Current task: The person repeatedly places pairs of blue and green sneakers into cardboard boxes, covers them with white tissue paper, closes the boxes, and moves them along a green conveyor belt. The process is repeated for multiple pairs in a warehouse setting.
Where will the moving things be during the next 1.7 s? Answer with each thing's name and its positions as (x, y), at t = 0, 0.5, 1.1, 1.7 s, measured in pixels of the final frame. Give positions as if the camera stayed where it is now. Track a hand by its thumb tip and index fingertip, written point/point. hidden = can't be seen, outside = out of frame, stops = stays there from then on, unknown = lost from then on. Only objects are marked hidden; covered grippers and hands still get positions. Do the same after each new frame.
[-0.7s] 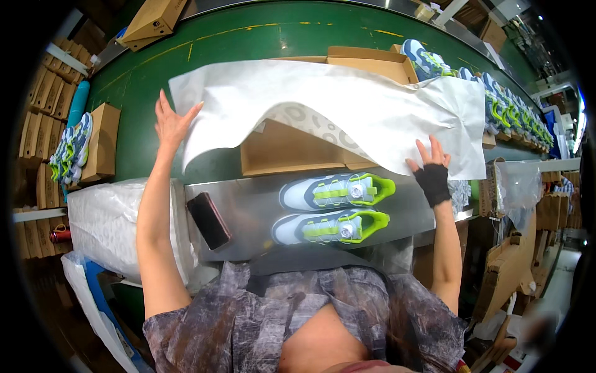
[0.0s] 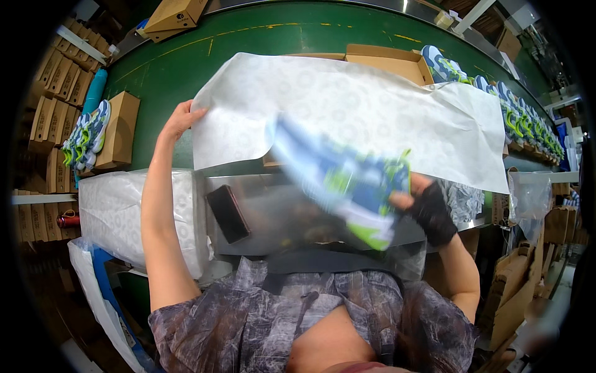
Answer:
white patterned tissue paper sheet: (345, 112) (356, 107) (334, 100) (322, 85)
blue and green sneaker: (343, 182) (272, 152) hidden hidden
blue and green sneaker: (356, 190) (356, 190) (356, 190) (313, 162)
left hand: (207, 109)/(208, 106) (283, 77)/(290, 80) (305, 155)/(294, 121) (295, 191)/(291, 169)
right hand: (389, 197)/(390, 187) (289, 140)/(291, 134) (446, 163)/(447, 162) (374, 140)/(366, 141)

